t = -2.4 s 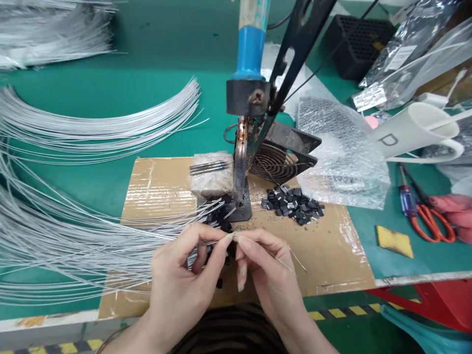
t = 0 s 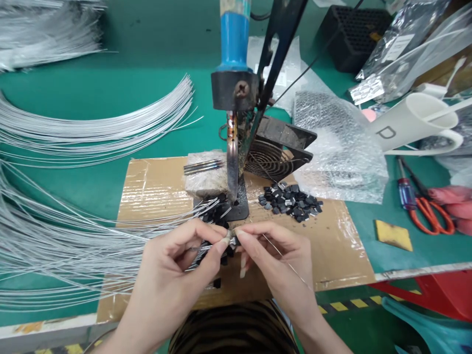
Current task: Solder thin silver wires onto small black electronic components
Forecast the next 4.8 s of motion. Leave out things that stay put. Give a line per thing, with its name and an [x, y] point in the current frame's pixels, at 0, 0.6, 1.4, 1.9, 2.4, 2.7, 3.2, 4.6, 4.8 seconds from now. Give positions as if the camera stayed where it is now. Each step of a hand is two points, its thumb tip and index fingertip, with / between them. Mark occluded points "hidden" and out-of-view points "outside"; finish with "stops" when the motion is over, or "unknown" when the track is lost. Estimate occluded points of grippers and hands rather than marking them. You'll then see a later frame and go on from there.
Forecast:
pair of thin silver wires: [127, 232] [130, 230] [130, 216] [129, 214] [128, 213] [127, 214] stops
small black component: [237, 239] [238, 232] [235, 212] [235, 206] stops
length of solder wire: [286, 261] [287, 261] [274, 256] [273, 246] stops
left hand: [226, 244]/[230, 252] [226, 235]/[227, 243] [224, 217]/[226, 222] [227, 211]/[227, 215] [224, 209]/[226, 213] [225, 209]/[224, 214] [237, 199]/[225, 197] [228, 209]/[227, 216] [227, 211]/[228, 218]
right hand: [238, 232]/[236, 234] [270, 233]/[246, 210] [249, 233]/[259, 244] [252, 225]/[259, 239] [253, 223]/[259, 239] [252, 222]/[259, 238] [251, 222]/[257, 238] [249, 223]/[254, 239] [248, 224]/[253, 238]

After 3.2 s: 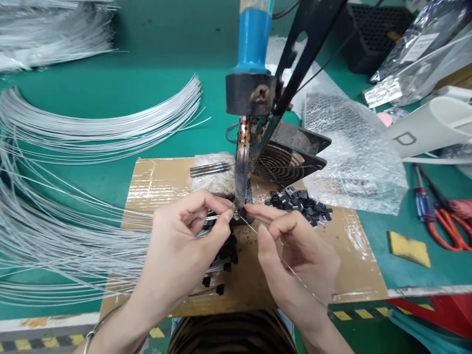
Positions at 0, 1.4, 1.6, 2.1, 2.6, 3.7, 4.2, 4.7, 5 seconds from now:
length of solder wire: [280, 259] [279, 259] [278, 259] [277, 258] [275, 260] [272, 259] stops
left hand: [244, 205]/[232, 202] [234, 215]/[234, 222] [233, 217]/[234, 224] [232, 217]/[233, 224] [232, 218]/[234, 223] [232, 218]/[233, 225] stops
right hand: [258, 229]/[265, 247] [256, 230]/[262, 249] [255, 231]/[261, 248] [254, 232]/[261, 246] [252, 233]/[259, 246] [251, 235]/[255, 244] stops

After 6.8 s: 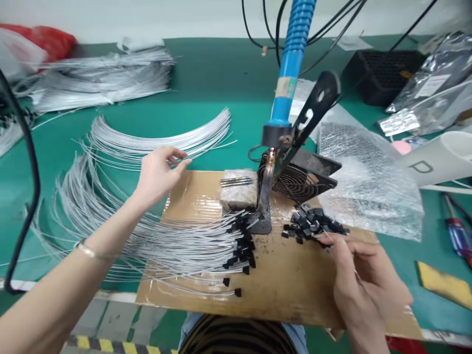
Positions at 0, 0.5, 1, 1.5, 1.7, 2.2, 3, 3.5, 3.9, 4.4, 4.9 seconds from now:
length of solder wire: [350, 265] [352, 265] [349, 266] [366, 280] [335, 295] [288, 313] [288, 285] [303, 281] [306, 275] [300, 279] [302, 277]
pair of thin silver wires: hidden [167, 158] [169, 157] [153, 168] [125, 237] [153, 261] [169, 219] [181, 220] stops
left hand: [190, 159]/[184, 155] [192, 152]/[190, 153] [189, 146]/[185, 149] [171, 153]/[169, 158] [158, 245]/[148, 255] [189, 266]/[192, 275] [237, 256]/[240, 260] [252, 248]/[246, 262] [249, 246]/[246, 256] [249, 245]/[247, 254] [253, 242]/[248, 255]
right hand: [334, 242]/[336, 250] [334, 240]/[335, 246] [328, 237]/[325, 241] [349, 239]/[337, 238] [310, 264]/[297, 271] [260, 286]/[265, 312] [257, 266]/[265, 286] [279, 246]/[263, 259] [281, 245]/[264, 252] [262, 252]/[257, 260] [265, 248]/[256, 245]

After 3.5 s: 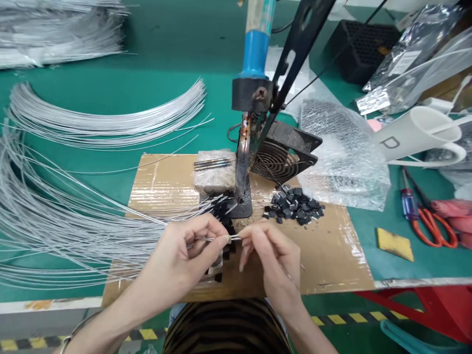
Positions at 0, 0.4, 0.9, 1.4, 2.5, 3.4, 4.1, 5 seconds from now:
length of solder wire: [280, 262] [283, 255] [277, 260] [279, 259] [280, 251] stops
left hand: [229, 235]/[224, 249] [226, 233]/[223, 243] [226, 232]/[225, 241] [230, 229]/[225, 242] [228, 233]/[224, 249] [226, 231]/[228, 242] [224, 226]/[226, 234] [225, 230]/[225, 235]
right hand: [257, 230]/[241, 245] [259, 228]/[242, 237] [239, 237]/[235, 246] [242, 233]/[233, 231] [241, 231]/[235, 242] [242, 229]/[237, 238] [246, 227]/[236, 227] [242, 226]/[235, 236]

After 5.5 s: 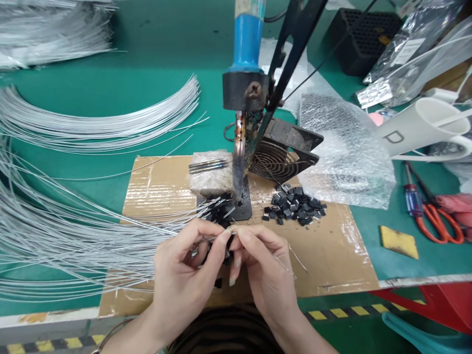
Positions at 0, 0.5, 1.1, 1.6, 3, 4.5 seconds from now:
length of solder wire: [280, 259] [279, 259] [278, 259] [279, 254] [306, 264] [294, 253]
small black component: hidden hidden hidden hidden [267, 218] [249, 227]
left hand: [222, 236]/[225, 243] [222, 233]/[224, 239] [222, 232]/[224, 240] [222, 238]/[225, 246] [220, 231]/[223, 232] [224, 233]/[228, 235]
right hand: [242, 230]/[234, 243] [242, 229]/[233, 234] [236, 234]/[230, 236] [239, 234]/[235, 241] [269, 223]/[268, 224] [252, 222]/[248, 220]

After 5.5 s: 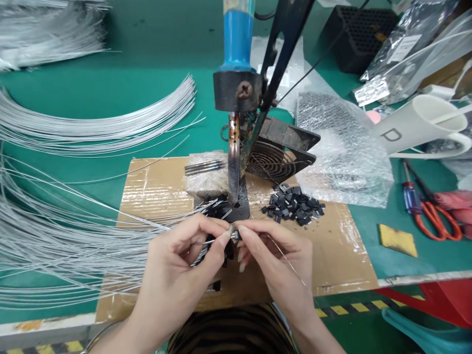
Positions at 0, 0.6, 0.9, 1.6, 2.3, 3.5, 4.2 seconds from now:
length of solder wire: [285, 259] [281, 253] [276, 257] [275, 251] [274, 251] [272, 252] [270, 253]
pair of thin silver wires: [131, 218] [129, 212] [130, 212] [132, 206] [132, 205] [129, 205] [127, 205]
small black component: [237, 234] [239, 226] [237, 222] [236, 210] stops
left hand: [226, 237]/[230, 247] [227, 230]/[231, 237] [224, 227]/[228, 234] [222, 214]/[227, 219] stops
right hand: [239, 228]/[234, 228] [271, 227]/[254, 204] [268, 231]/[266, 253] [252, 226]/[259, 242] [253, 225]/[259, 241] [250, 227]/[256, 244] [250, 226]/[254, 243]

